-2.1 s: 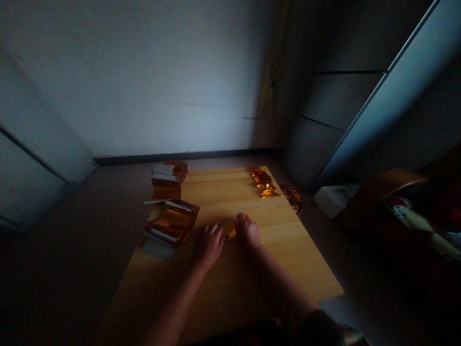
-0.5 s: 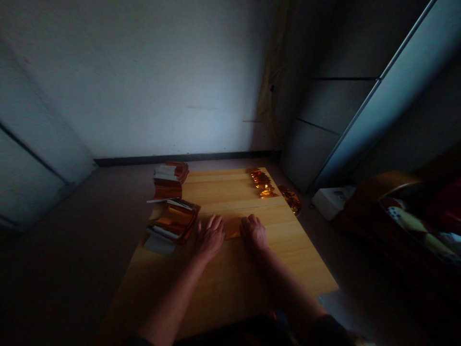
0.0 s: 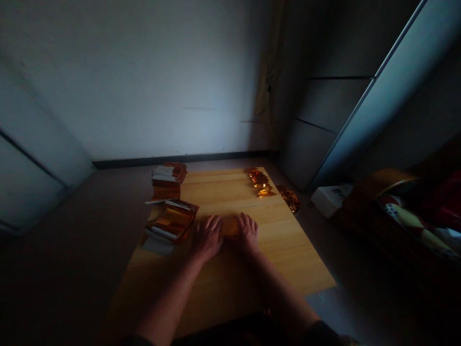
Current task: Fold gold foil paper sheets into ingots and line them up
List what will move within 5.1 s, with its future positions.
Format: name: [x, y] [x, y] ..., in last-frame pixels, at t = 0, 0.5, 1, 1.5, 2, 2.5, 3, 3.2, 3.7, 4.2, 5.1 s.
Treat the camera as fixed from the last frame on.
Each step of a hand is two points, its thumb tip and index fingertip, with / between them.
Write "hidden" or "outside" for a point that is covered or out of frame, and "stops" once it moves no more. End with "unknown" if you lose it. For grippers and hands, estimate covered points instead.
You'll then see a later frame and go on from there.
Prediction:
left hand: [220, 235]/[224, 221] [221, 235]/[224, 220] [221, 236]/[223, 221] [219, 236]/[224, 220] [213, 235]/[219, 221] [214, 243]/[219, 227] [216, 237]/[221, 232] [218, 238]/[222, 230] [219, 236]/[223, 228] [221, 236]/[224, 228] [218, 232]/[221, 232]
right hand: [229, 234]/[236, 215] [239, 234]/[238, 216] [248, 226]/[244, 214] [227, 239]/[226, 225] [225, 242]/[226, 224] [225, 241]/[226, 223] [225, 240]/[226, 224] [226, 240]/[226, 224] [228, 235]/[225, 226] [228, 231]/[226, 226] [233, 232]/[233, 232]

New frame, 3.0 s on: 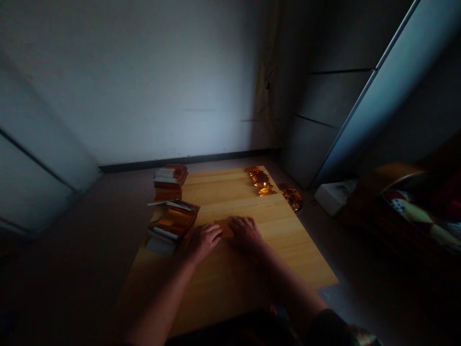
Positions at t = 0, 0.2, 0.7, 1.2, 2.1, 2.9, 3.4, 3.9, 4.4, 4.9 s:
left hand: [219, 236]/[223, 232] [220, 237]/[224, 230] [221, 235]/[225, 228] [223, 236]/[226, 228] [220, 231]/[223, 231] [219, 224]/[222, 216] [220, 224]/[221, 223] stops
right hand: [227, 239]/[227, 223] [228, 239]/[228, 224] [230, 235]/[227, 225] [230, 230]/[228, 225] [235, 231]/[235, 231] [237, 218]/[239, 219] [238, 218]/[238, 217] [237, 217]/[235, 218] [226, 226]/[235, 218] [239, 226]/[238, 220]

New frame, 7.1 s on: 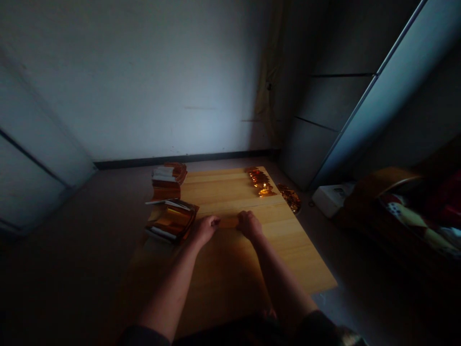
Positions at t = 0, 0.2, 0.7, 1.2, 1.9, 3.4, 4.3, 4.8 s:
left hand: [215, 227]/[221, 221] [213, 224]/[220, 220] [213, 223]/[218, 217] [210, 220]/[213, 216] [212, 227]/[214, 226] [214, 230]/[218, 229] [218, 226]/[220, 222] [216, 219]/[220, 216]
right hand: [239, 225]/[239, 219] [239, 223]/[238, 218] [238, 224]/[237, 218] [237, 223]/[238, 218] [240, 221]/[237, 218] [233, 227]/[230, 224] [236, 227]/[231, 218] [231, 227]/[228, 224]

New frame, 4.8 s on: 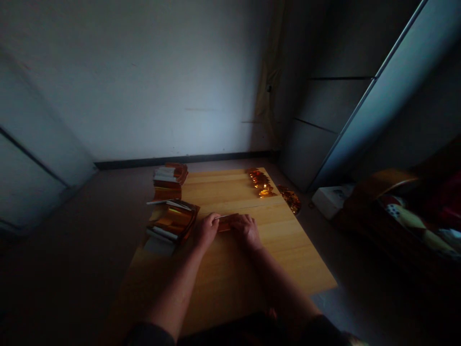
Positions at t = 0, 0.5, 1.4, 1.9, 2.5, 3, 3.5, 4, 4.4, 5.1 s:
left hand: [217, 220]/[221, 217] [217, 225]/[222, 226] [220, 228]/[223, 230] [219, 228]/[223, 226] [219, 228]/[220, 229] [219, 228]/[222, 230] [224, 227]/[221, 229] [223, 229]/[221, 228] [217, 231]/[222, 229] [212, 234]/[222, 230]
right hand: [232, 227]/[228, 225] [235, 232]/[233, 233] [237, 225]/[233, 224] [239, 225]/[236, 223] [240, 224]/[238, 223] [241, 223]/[237, 225] [236, 223]/[236, 223] [237, 226]/[234, 222] [240, 225]/[235, 226] [243, 221]/[239, 220]

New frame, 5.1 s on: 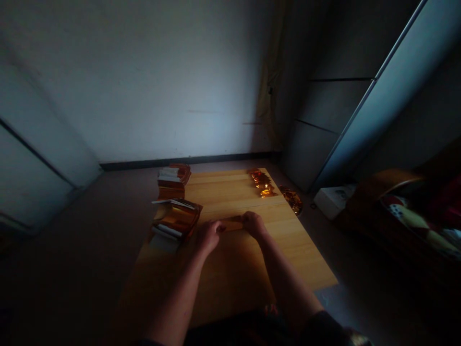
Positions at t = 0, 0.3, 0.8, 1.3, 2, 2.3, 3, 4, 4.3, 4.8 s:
left hand: [215, 233]/[224, 229] [219, 228]/[223, 225] [221, 229]/[225, 223] [218, 231]/[226, 228] [223, 233]/[224, 233] [223, 233]/[225, 230] [223, 234]/[227, 233] [221, 235]/[228, 230] [221, 235]/[228, 232] [226, 235]/[228, 233]
right hand: [245, 220]/[241, 220] [239, 221]/[240, 212] [239, 222]/[239, 220] [238, 222]/[239, 219] [239, 222]/[239, 215] [238, 226]/[239, 219] [239, 226]/[235, 223] [243, 234]/[239, 233] [243, 238]/[237, 232] [241, 238]/[239, 235]

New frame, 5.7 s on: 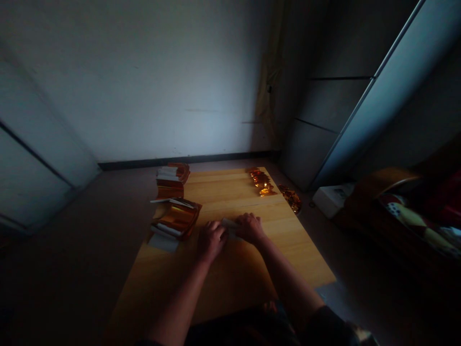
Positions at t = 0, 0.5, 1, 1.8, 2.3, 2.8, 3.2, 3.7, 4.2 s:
left hand: [225, 232]/[227, 232] [224, 234]/[231, 229] [229, 233]/[229, 229] [224, 231]/[227, 229] [218, 236]/[226, 231] [214, 244]/[226, 239] [217, 249]/[226, 240] [220, 244]/[226, 241] [224, 238]/[226, 240]
right hand: [237, 230]/[237, 224] [235, 228]/[239, 224] [241, 224]/[238, 218] [240, 234]/[237, 229] [241, 237]/[239, 232] [242, 236]/[237, 236] [243, 239]/[239, 239] [240, 241]/[236, 238] [238, 228]/[237, 221]

